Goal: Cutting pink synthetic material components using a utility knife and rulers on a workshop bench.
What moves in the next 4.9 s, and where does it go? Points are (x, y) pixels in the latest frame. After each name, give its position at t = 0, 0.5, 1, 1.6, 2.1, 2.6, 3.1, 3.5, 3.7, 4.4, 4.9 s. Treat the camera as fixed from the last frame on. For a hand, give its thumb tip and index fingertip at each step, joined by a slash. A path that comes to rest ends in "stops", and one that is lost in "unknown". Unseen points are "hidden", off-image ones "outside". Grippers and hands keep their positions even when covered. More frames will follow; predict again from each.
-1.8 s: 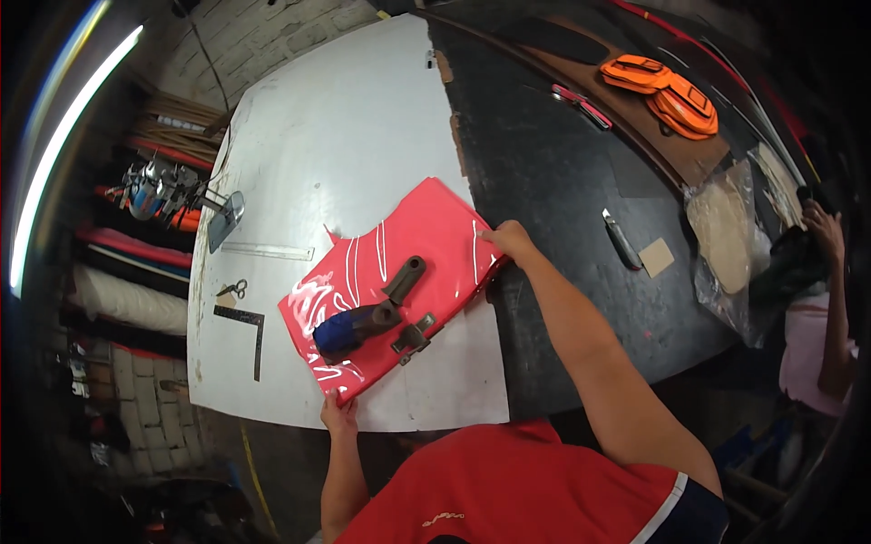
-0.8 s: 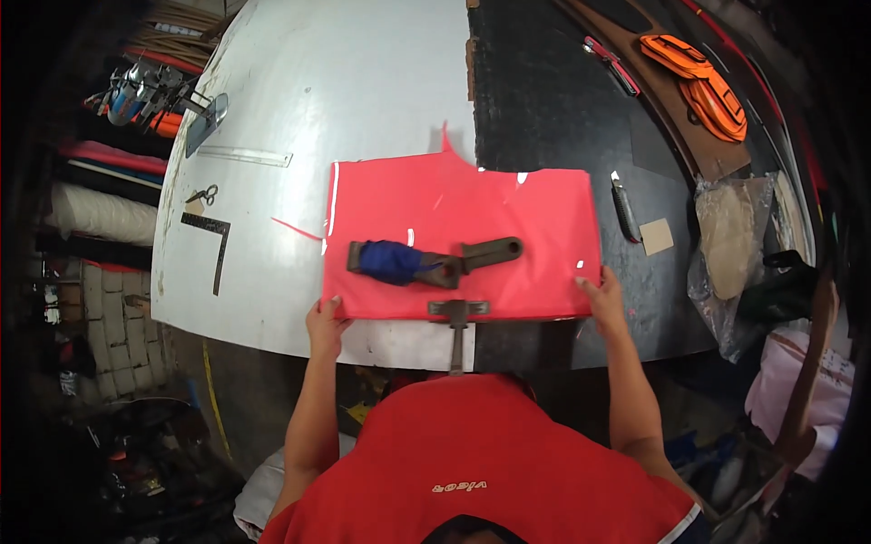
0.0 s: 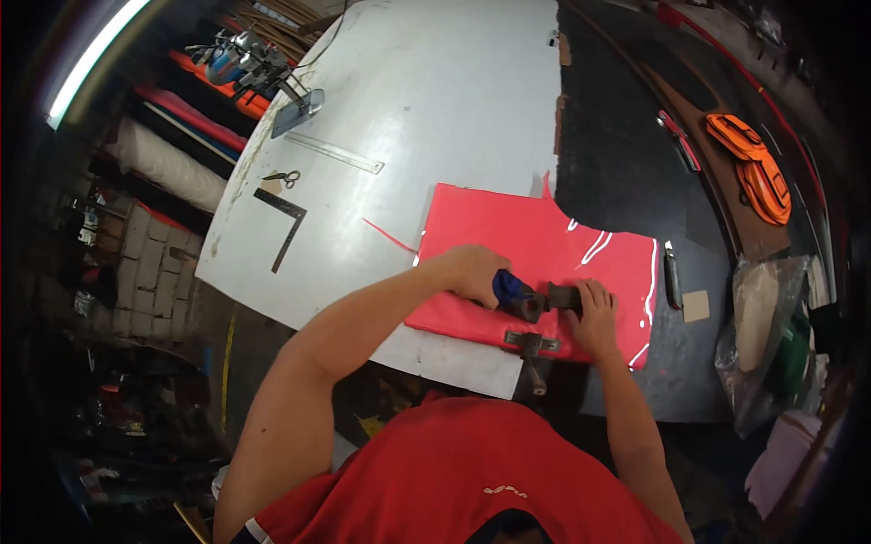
metal weight wrapped in blue cloth: (514, 294) (456, 233) stops
small dark metal weight: (565, 298) (566, 295) (551, 279) (507, 254) stops
long straight metal ruler: (333, 152) (333, 152) (333, 152) (333, 152) (343, 212) (390, 295) (393, 228) (699, 364) (700, 356) (705, 348) (705, 348)
larger cardboard template: (271, 185) (271, 185) (271, 185) (271, 185) (271, 185) (269, 190) (269, 152) (551, 179) (633, 253) (637, 298) (627, 298)
small square cardboard template: (695, 306) (695, 306) (695, 306) (695, 306) (695, 306) (695, 306) (695, 306) (695, 306) (695, 306) (704, 306) (635, 250)
left hand: (487, 308)/(503, 277) (468, 212)/(443, 206) (422, 216)/(411, 216) (397, 187)/(382, 163) (246, 201)/(243, 203) (279, 195)/(274, 197) (264, 155)/(267, 159) (541, 216)/(535, 213) (615, 280)/(606, 271) (622, 323)/(632, 285) (622, 337)/(631, 313)
right hand: (570, 314)/(579, 281) (572, 312)/(582, 281) (550, 302)/(571, 289) (621, 396)/(622, 407) (357, 309)/(359, 274) (420, 386)/(426, 364) (447, 371)/(456, 366) (668, 409)/(669, 418) (674, 399)/(681, 408) (693, 324)/(695, 325) (633, 280)/(629, 271)

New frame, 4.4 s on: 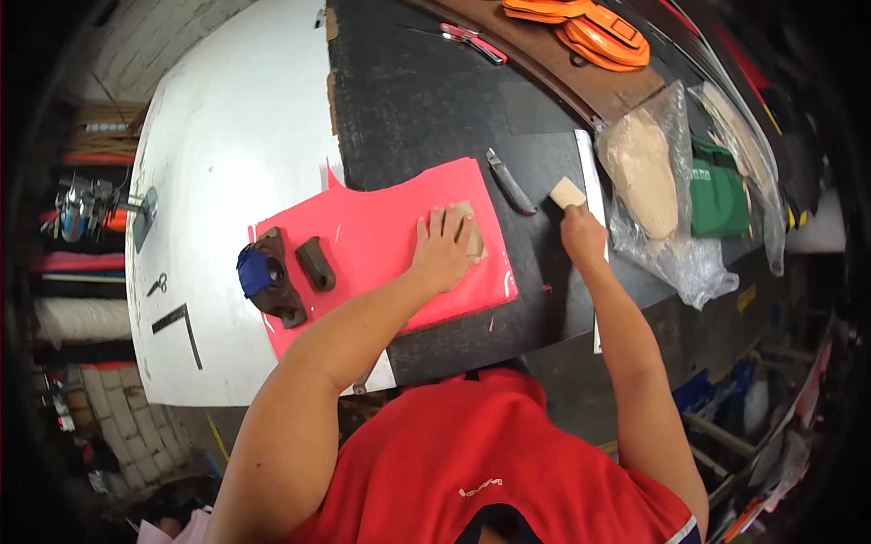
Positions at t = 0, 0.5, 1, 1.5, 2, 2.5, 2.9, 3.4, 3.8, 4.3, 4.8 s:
long straight metal ruler: (599, 238) (599, 238) (599, 238) (599, 238) (599, 238) (599, 238) (597, 236) (515, 194) (463, 234) (467, 221) (462, 197)
larger cardboard template: (468, 231) (458, 237) (467, 257) (470, 257) (468, 256) (469, 254) (412, 249) (379, 241) (371, 242) stops
small square cardboard template: (568, 194) (449, 183) (450, 193) (451, 200) (449, 200) (447, 197) (389, 193) (349, 199) stops
left hand: (475, 261)/(464, 218) (482, 274)/(478, 246) (446, 258)/(431, 227) (450, 255)/(439, 224) (446, 256)/(432, 223) (467, 256)/(450, 215) (414, 253)/(394, 213) (397, 265)/(386, 223) (437, 266)/(422, 219) (459, 228)/(443, 182) unknown
right hand: (567, 218)/(569, 219) (464, 212)/(455, 205) (474, 225)/(468, 208) (479, 231)/(467, 215) (476, 230)/(467, 212) (538, 215)/(547, 191) (588, 338)/(610, 316) (521, 344)/(550, 313) (475, 340)/(497, 309) (496, 323)/(505, 299) (502, 305)/(499, 289)

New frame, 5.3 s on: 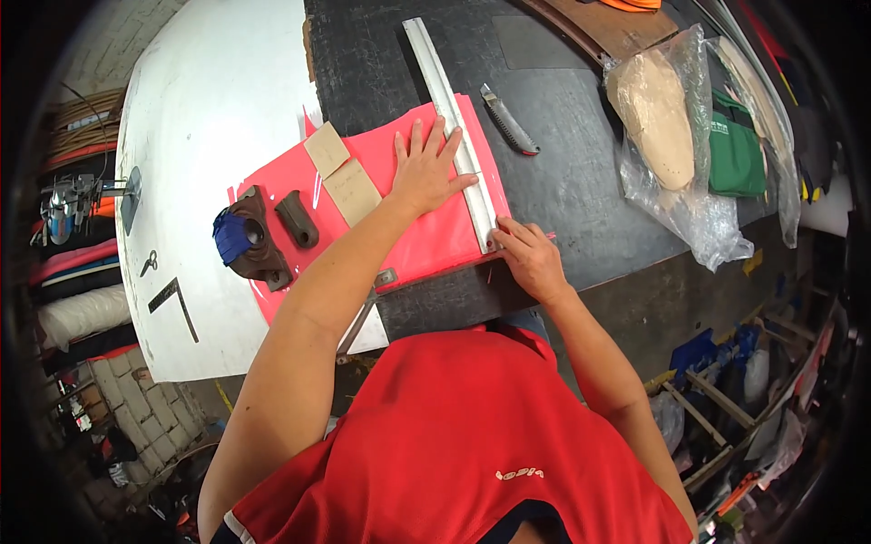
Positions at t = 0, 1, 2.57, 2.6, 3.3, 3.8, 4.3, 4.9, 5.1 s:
grey utility knife: (509, 121) (509, 121) (543, 167) (546, 173) (514, 153) (462, 116) (468, 128) (513, 246) (526, 293)
right hand: (501, 252)/(497, 235) (506, 250)/(504, 231) (551, 173)/(545, 163) (553, 182)/(545, 173) (517, 185)/(522, 183) (478, 131)/(470, 99) (488, 154)/(477, 117) (531, 292)/(523, 249) (535, 332)/(535, 295)

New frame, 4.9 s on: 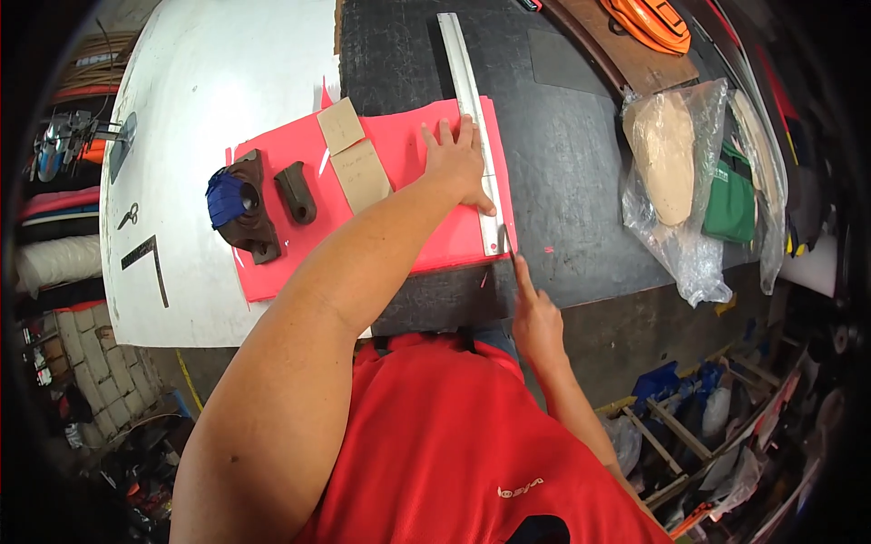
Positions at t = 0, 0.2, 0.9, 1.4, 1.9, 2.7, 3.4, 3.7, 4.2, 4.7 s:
grey utility knife: (513, 256) (516, 303) (488, 113) (493, 134) (510, 264) (493, 115) (492, 114) (499, 120) (490, 115) (496, 147)
left hand: (485, 212)/(472, 128) (488, 215)/(476, 129) (485, 215)/(475, 151) (487, 214)/(476, 142) (483, 212)/(468, 129) (485, 217)/(477, 150) (482, 218)/(474, 150) (485, 212)/(473, 141) (486, 213)/(474, 145) (486, 213)/(472, 129)
right hand: (523, 303)/(522, 259) (518, 342)/(525, 306) (501, 135)/(497, 104) (507, 165)/(503, 129) (519, 311)/(523, 267) (507, 142)/(505, 109) (507, 142)/(507, 109) (508, 143)/(510, 113) (505, 137)/(500, 107) (512, 178)/(506, 141)

